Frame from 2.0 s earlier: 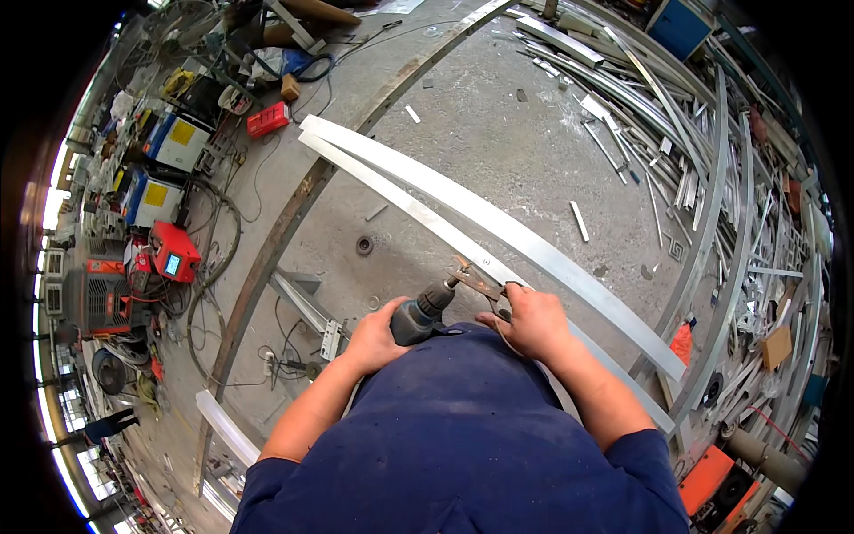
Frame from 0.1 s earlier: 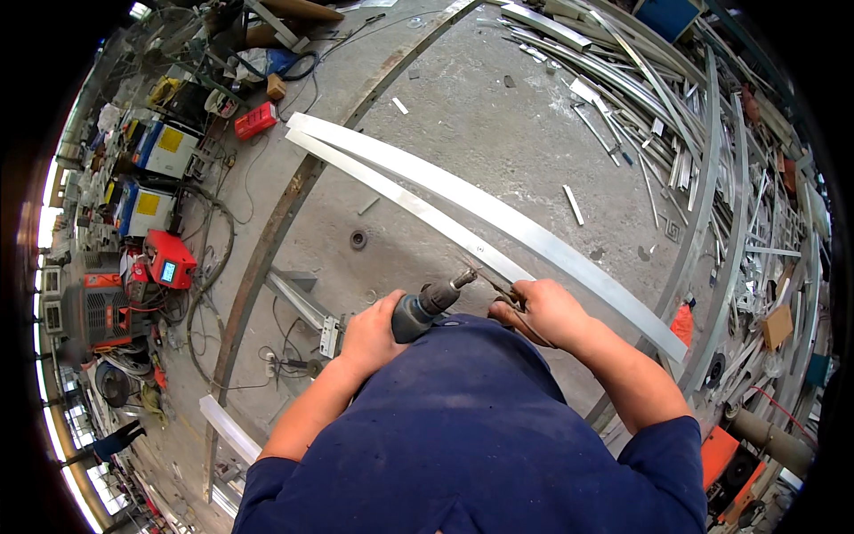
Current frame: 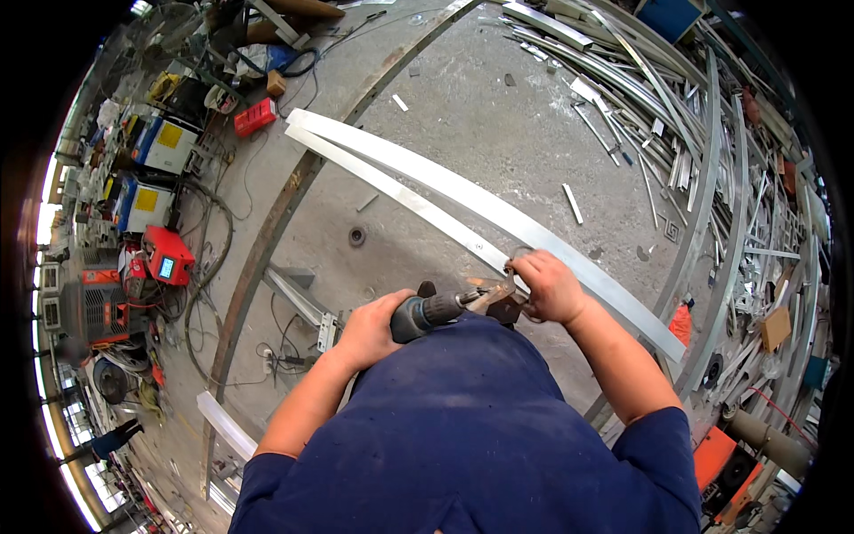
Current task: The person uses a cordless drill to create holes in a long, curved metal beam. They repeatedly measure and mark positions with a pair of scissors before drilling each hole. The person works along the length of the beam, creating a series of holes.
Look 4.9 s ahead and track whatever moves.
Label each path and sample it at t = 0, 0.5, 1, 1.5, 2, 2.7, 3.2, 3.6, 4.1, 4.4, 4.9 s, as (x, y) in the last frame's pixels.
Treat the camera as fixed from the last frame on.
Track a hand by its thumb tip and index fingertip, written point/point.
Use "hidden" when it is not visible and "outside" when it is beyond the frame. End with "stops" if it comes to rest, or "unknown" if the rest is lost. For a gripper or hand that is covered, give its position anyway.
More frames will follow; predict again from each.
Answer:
metal scissors with loop handles: (510, 286) (502, 283) (498, 282) (497, 280) (518, 272) (506, 284) (513, 290) (513, 285) (509, 267) (545, 243) (537, 302)
left hand: (422, 340)/(410, 291) (419, 336)/(403, 288) (422, 334)/(405, 287) (421, 336)/(405, 288) (419, 337)/(402, 288) (424, 341)/(417, 291) (421, 331)/(408, 284) (421, 340)/(416, 291) (416, 349)/(428, 299) (421, 341)/(412, 292) (424, 339)/(421, 291)
right hand: (498, 300)/(512, 271) (486, 312)/(512, 282) (482, 306)/(518, 296) (487, 299)/(519, 300) (501, 299)/(525, 288) (494, 300)/(513, 272) (495, 313)/(527, 331) (509, 302)/(529, 289) (517, 257)/(518, 230) (537, 267)/(554, 246) (519, 331)/(530, 311)

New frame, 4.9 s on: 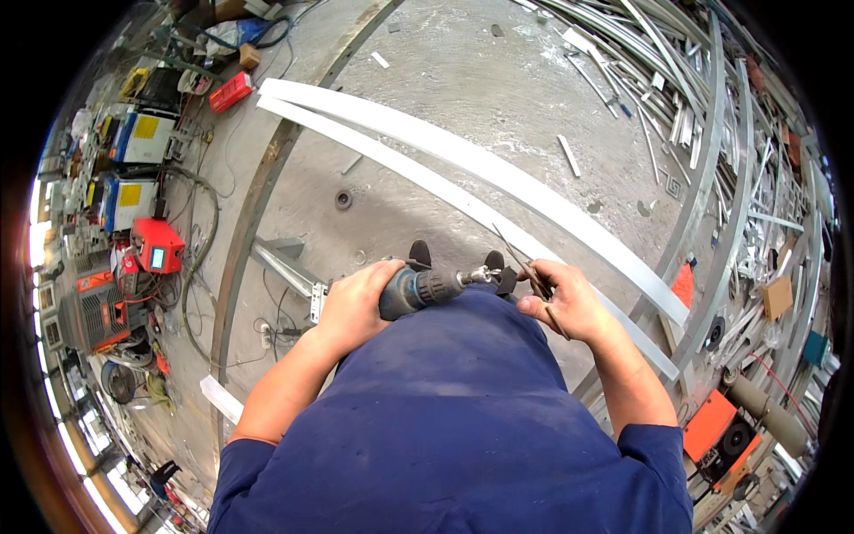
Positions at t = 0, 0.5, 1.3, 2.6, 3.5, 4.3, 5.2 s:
blue and grey power drill: (415, 291) (417, 301) (421, 303) (388, 283) (480, 241) (483, 242) (488, 247)
metal scissors with loop handles: (532, 276) (528, 305) (548, 323) (572, 223) (568, 208) stops
left hand: (408, 316)/(401, 264) (406, 316)/(414, 267) (408, 323)/(418, 272) (407, 298)/(382, 268) (471, 207)/(477, 220) (491, 219)/(496, 235) (491, 220)/(496, 236)
right hand: (512, 308)/(525, 282) (519, 337)/(525, 279) (527, 325)/(546, 284) (565, 241)/(570, 239) (508, 282)/(508, 229) (500, 275)/(505, 229) (509, 278)/(508, 231)

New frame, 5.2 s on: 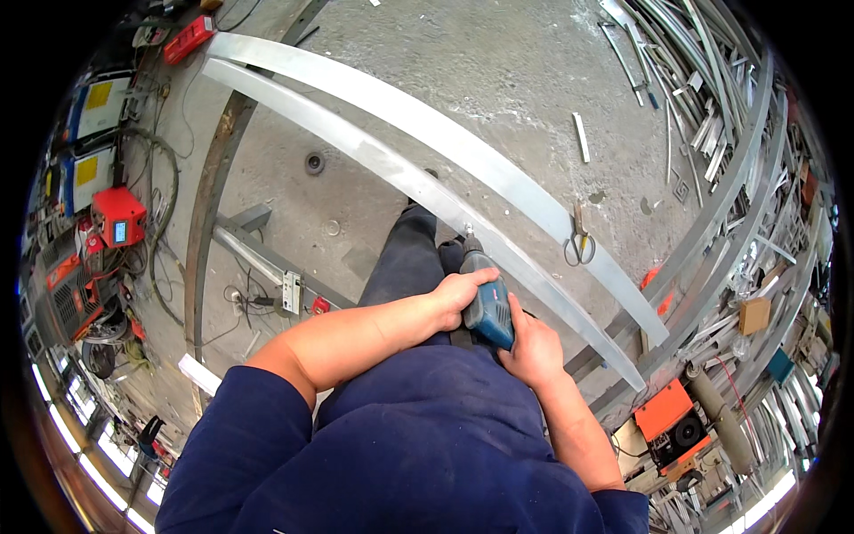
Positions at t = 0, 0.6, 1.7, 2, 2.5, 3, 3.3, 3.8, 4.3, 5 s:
blue and grey power drill: (487, 304) (487, 296) (481, 278) (483, 278) (480, 279) (474, 278) (472, 275) (474, 272) (476, 273) (478, 280)
left hand: (494, 270)/(496, 284) (493, 258)/(499, 273) (492, 252)/(496, 267) (494, 248)/(500, 266) (489, 248)/(498, 266) (485, 246)/(493, 266) (482, 243)/(491, 263) (483, 242)/(493, 263) (486, 243)/(495, 263) (486, 249)/(496, 266)
right hand: (505, 350)/(513, 294) (504, 339)/(513, 283) (488, 318)/(509, 268) (502, 315)/(511, 267) (511, 305)/(508, 268) (505, 306)/(503, 266) (504, 299)/(501, 263) (508, 293)/(503, 260) (510, 293)/(505, 262) (510, 303)/(504, 266)

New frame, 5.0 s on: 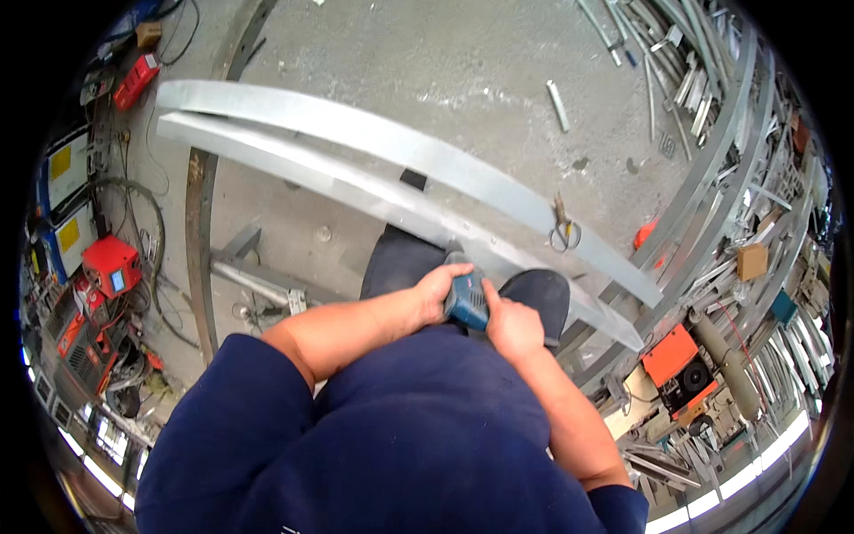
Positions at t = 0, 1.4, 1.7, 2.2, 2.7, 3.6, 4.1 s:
blue and grey power drill: (466, 295) (531, 337) (529, 338) (524, 342) (531, 337) stops
left hand: (470, 263)/(481, 276) (538, 311)/(540, 318) (536, 315)/(539, 320) (533, 319)/(535, 329) (539, 312)/(541, 323) stops
right hand: (496, 315)/(487, 281) (545, 371)/(553, 327) (543, 373)/(550, 329) (533, 382)/(545, 336) (544, 373)/(550, 328) (551, 370)/(551, 323) (551, 371)/(552, 324)

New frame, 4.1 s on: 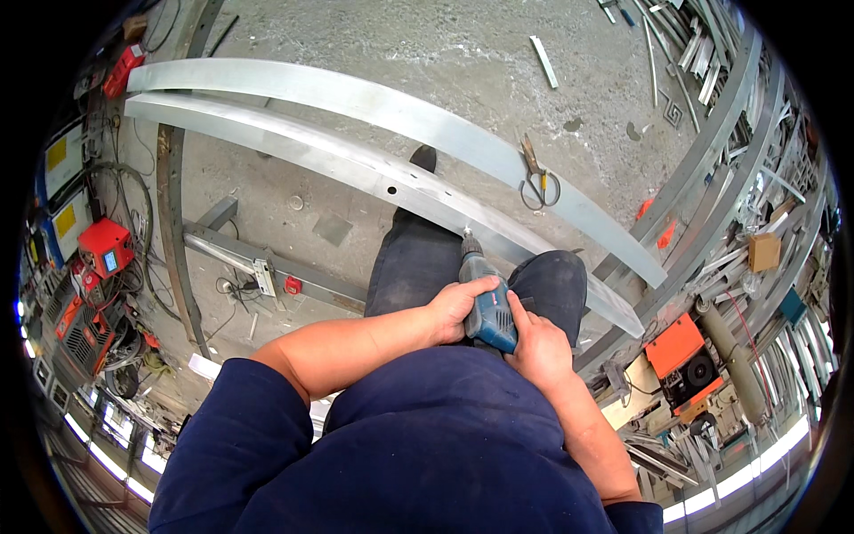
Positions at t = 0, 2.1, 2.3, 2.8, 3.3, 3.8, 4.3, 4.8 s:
blue and grey power drill: (488, 308) (507, 301) (506, 302) (511, 290) (509, 289) (496, 296) (490, 288) (479, 286)
left hand: (494, 277)/(501, 288) (506, 266)/(509, 280) (507, 266)/(510, 280) (511, 254)/(514, 268) (508, 257)/(514, 268) (497, 261)/(504, 273) (493, 251)/(503, 266) (485, 248)/(497, 265)
right hand: (511, 354)/(512, 294) (521, 342)/(524, 285) (522, 344)/(524, 284) (532, 333)/(528, 273) (534, 333)/(527, 274) (518, 335)/(516, 277) (515, 329)/(511, 271) (507, 324)/(506, 271)

